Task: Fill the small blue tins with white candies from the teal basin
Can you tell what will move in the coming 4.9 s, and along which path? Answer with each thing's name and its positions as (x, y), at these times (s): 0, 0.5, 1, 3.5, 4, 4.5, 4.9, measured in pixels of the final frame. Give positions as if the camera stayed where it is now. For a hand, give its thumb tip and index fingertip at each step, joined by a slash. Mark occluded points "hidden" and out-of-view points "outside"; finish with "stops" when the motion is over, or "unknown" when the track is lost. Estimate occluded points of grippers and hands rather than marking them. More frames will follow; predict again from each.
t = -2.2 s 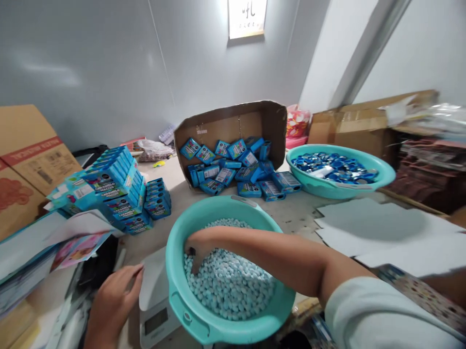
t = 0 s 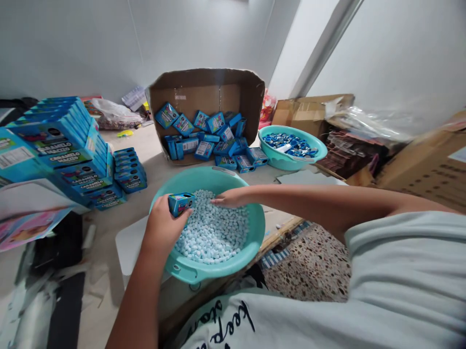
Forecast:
small blue tin: (181, 204) (179, 204) (178, 203) (168, 202) (167, 202) (170, 204) (178, 208)
left hand: (187, 208)/(178, 203) (184, 208)/(176, 202) (184, 204)/(176, 199) (179, 199)/(166, 192) (178, 199)/(164, 192) (181, 201)/(167, 192) (186, 206)/(174, 199)
right hand: (209, 204)/(216, 210) (184, 219)/(188, 243) (183, 216)/(172, 245) unknown

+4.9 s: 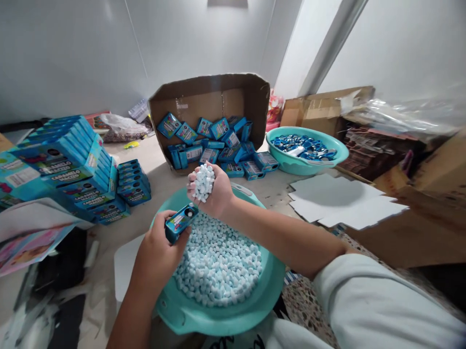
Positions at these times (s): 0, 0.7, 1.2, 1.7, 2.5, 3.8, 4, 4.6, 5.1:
small blue tin: (180, 223) (182, 226) (181, 227) (181, 227) (182, 226) (167, 221) (163, 218) (161, 213) (160, 214)
handful of white candies: (203, 182) (200, 186) (197, 187) (196, 185) (193, 193) hidden hidden hidden hidden
left hand: (186, 224)/(174, 215) (190, 225)/(177, 217) (190, 227)/(177, 216) (189, 226)/(176, 216) (187, 227)/(177, 216) (177, 219)/(162, 211) (171, 216)/(153, 211) stops
right hand: (201, 164)/(199, 169) (194, 166)/(193, 173) (193, 167)/(191, 173) (191, 167)/(190, 174) (188, 164)/(186, 177) (173, 199)/(170, 206) (186, 190)/(178, 199) (169, 243)/(165, 255) (179, 237)/(168, 252)

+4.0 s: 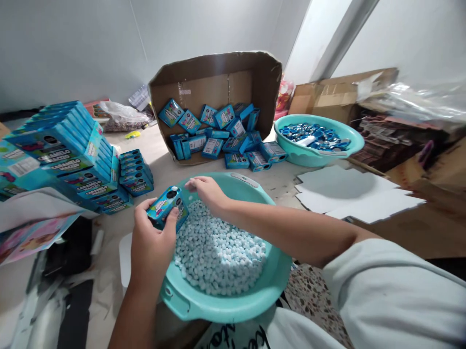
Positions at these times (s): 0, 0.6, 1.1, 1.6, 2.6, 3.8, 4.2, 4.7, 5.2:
small blue tin: (167, 208) (165, 204) (164, 205) (161, 206) (191, 220) stops
handful of white candies: hidden hidden (189, 243) (196, 227) (212, 187) (209, 184) (207, 184) (206, 188) (198, 207)
left hand: (174, 207)/(157, 201) (172, 208)/(154, 199) (171, 208)/(153, 201) (168, 207)/(148, 200) (195, 223)/(188, 209) stops
right hand: (190, 181)/(182, 189) (173, 233)/(169, 245) (183, 228)/(172, 242) unknown

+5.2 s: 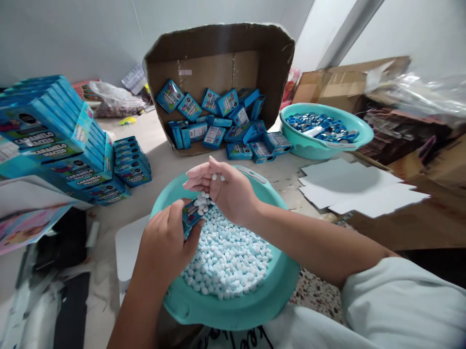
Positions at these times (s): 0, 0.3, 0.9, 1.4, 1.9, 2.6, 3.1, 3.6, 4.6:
small blue tin: (192, 216) (189, 214) (178, 210) (174, 205) (174, 205) (173, 208) (180, 207) (184, 210) (175, 204)
handful of white candies: (204, 200) (202, 200) (185, 195) (178, 198) (178, 204) (177, 204) (175, 199) (181, 206) hidden
left hand: (200, 216)/(192, 203) (200, 215)/(189, 201) (189, 210)/(182, 199) (185, 208)/(165, 188) (185, 208)/(163, 186) (185, 208)/(163, 185) (186, 210)/(171, 190) (194, 213)/(170, 182) (186, 211)/(148, 179)
right hand: (207, 147)/(189, 176) (195, 163)/(185, 169) (181, 187)/(180, 188) (181, 185)/(172, 188) (193, 172)/(189, 200) (182, 190)/(187, 204) (186, 184)/(180, 192) (180, 193)/(173, 196) (178, 223)/(175, 217)

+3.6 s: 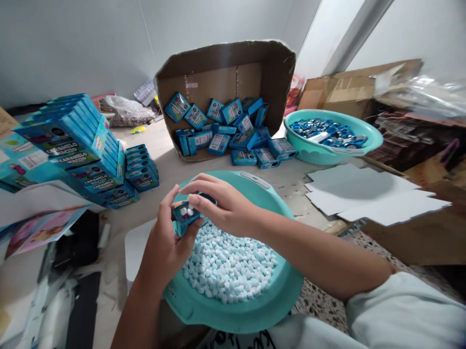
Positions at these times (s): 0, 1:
small blue tin: (189, 213) (181, 208)
left hand: (198, 217)/(176, 187) (190, 215)/(157, 185)
right hand: (185, 198)/(179, 200) (183, 226)/(180, 220)

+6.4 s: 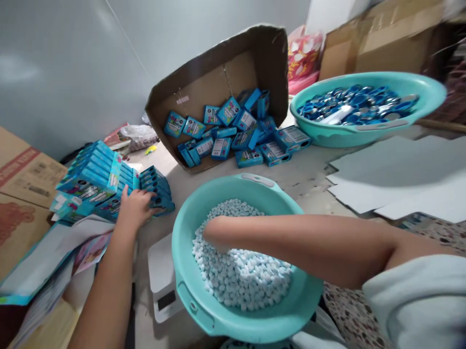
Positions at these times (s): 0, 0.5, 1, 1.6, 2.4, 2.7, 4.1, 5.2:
small blue tin: hidden hidden hidden (255, 131) (181, 224) (198, 230) (181, 220) (207, 240)
left hand: (158, 204)/(156, 197) (162, 202)/(151, 187) (168, 238)/(169, 232) (173, 236)/(177, 232) (188, 229)/(170, 212) (202, 235)/(196, 218) (185, 224)/(175, 214) (211, 249)/(208, 234)

